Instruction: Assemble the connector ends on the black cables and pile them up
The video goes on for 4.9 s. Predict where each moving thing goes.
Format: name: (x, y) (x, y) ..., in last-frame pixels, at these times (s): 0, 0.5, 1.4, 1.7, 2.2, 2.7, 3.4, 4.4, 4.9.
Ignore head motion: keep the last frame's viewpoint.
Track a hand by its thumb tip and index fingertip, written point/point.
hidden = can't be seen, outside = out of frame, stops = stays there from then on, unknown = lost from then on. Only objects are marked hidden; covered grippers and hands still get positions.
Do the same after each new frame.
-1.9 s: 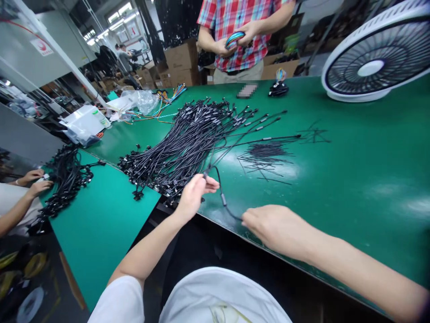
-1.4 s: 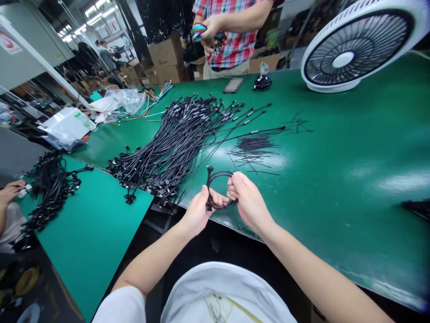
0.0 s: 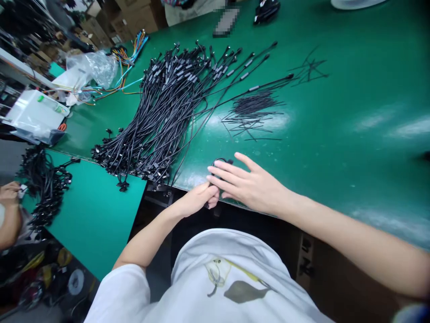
black cable with connectors: (219, 172) (228, 188) (235, 169) (229, 157) (230, 149) (234, 170) (219, 184) (229, 168) (234, 162)
black twist tie: hidden hidden hidden (305, 71) (327, 99) (226, 178) (217, 188) (227, 175) hidden
left hand: (220, 185)/(214, 195) (228, 189)/(226, 197) (233, 168)/(231, 175) (222, 157)/(225, 167) (227, 154)/(228, 162) (228, 177)/(233, 170) (216, 177)/(222, 188) (229, 188)/(231, 173) (234, 178)/(235, 159)
right hand: (224, 192)/(212, 180) (233, 191)/(238, 191) (240, 166)/(246, 166) (309, 70)/(317, 70) (319, 108)/(319, 112) (231, 186)/(230, 185) (224, 188)/(228, 193) (228, 174)/(230, 184) (246, 173)/(242, 165)

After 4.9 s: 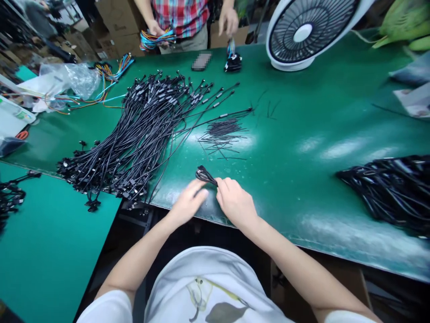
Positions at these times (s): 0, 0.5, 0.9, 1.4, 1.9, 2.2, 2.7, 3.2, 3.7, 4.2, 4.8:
black cable with connectors: (209, 179) (219, 180) (230, 182) outside hidden hidden hidden hidden hidden hidden hidden
black cable with connectors: hidden hidden hidden hidden hidden hidden (153, 107) (169, 175) (166, 180) (190, 186) (193, 183)
left hand: (208, 194)/(210, 176) (214, 168)/(213, 172) (228, 165)/(231, 164) (189, 181)/(190, 179) (156, 176)/(152, 165) (158, 178)/(160, 168) (107, 170)/(113, 171) (162, 190)/(172, 190) (134, 196)/(147, 200) (189, 191)/(197, 190) (177, 175)/(185, 194)
right hand: (219, 189)/(216, 181) (226, 187)/(223, 176) (227, 188)/(232, 189) outside (247, 159)/(241, 155) (177, 143)/(176, 145) (199, 47)/(200, 49) (182, 193)/(186, 193) (245, 156)/(241, 155) (203, 217)/(211, 225) (198, 178)/(198, 176)

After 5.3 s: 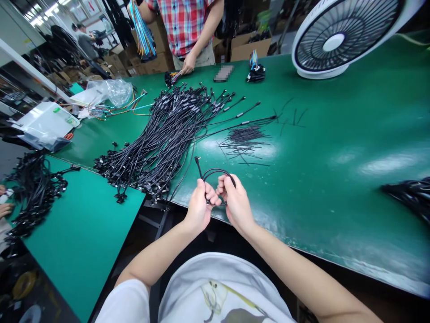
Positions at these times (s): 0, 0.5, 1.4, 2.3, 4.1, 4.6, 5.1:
black cable with connectors: (214, 182) (223, 196) (225, 191) (232, 185) (219, 202) (213, 194) (220, 193)
left hand: (201, 177)/(208, 195) (222, 201)/(220, 215) (225, 191)/(227, 203) (225, 188)/(224, 199) (222, 201)/(228, 197) (209, 183)/(221, 186) (226, 199)/(233, 192)
right hand: (225, 174)/(221, 178) (228, 171)/(220, 178) (229, 173)/(223, 174) (284, 123)/(285, 130) unknown

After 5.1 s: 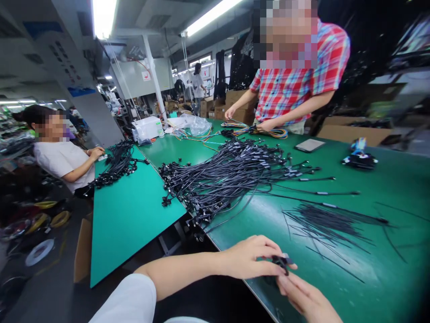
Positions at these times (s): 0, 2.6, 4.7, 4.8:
black cable with connectors: (279, 196) (279, 196) (197, 154) (248, 189)
left hand: (290, 277)/(301, 274) (232, 201)/(231, 199) (139, 170)/(167, 182) (182, 186)/(192, 188)
right hand: (272, 274)/(278, 291) (376, 277)/(364, 263) (300, 162)/(290, 162) (278, 208)/(269, 206)

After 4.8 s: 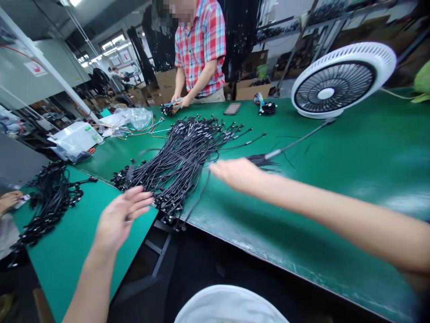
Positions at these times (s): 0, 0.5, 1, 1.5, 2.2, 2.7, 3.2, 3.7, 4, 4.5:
black cable with connectors: (198, 165) (212, 201) (217, 206) (227, 217) (218, 211) (231, 217) (232, 223) (231, 218) (230, 223) (212, 200)
left hand: (128, 198)/(144, 191) (189, 196)/(194, 206) (217, 202)/(223, 207) (217, 207)/(227, 229) (207, 206)/(220, 223) (228, 222)/(227, 240) (243, 227)/(241, 232) (228, 208)/(241, 226) (236, 212)/(242, 226) (211, 193)/(219, 199)
right hand: (223, 171)/(217, 173) (261, 194)/(257, 193) (234, 227)/(239, 238) (231, 192)/(233, 206) (227, 198)/(225, 205) (239, 190)/(227, 195) (227, 190)/(227, 195) (233, 187)/(231, 194) (220, 193)/(220, 198) (218, 224)/(219, 199)

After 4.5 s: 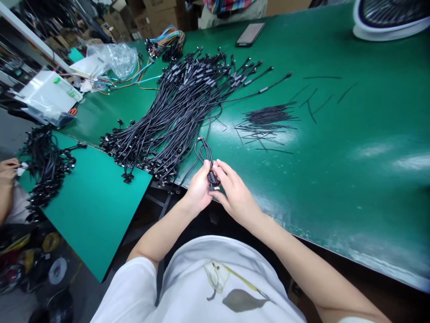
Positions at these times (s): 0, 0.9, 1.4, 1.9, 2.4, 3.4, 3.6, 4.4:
black cable with connectors: (208, 166) (233, 195) (228, 162) (238, 162) (243, 172) (228, 179) (219, 169) (235, 167)
black twist tie: (275, 150) (275, 150) (275, 150) (280, 150) (234, 179) (224, 183) (219, 173) (234, 170)
left hand: (208, 159)/(216, 165) (235, 200)/(230, 207) (231, 171)/(227, 180) (238, 168)/(235, 177) (245, 177)/(246, 176) (227, 180)/(229, 190) (219, 168)/(225, 171) (235, 190)/(237, 172)
right hand: (213, 192)/(215, 166) (238, 196)/(245, 200) (279, 147)/(279, 147) (292, 153)/(294, 154) (250, 186)/(244, 187) (230, 187)/(230, 192) (225, 174)/(222, 181) (239, 171)/(243, 184)

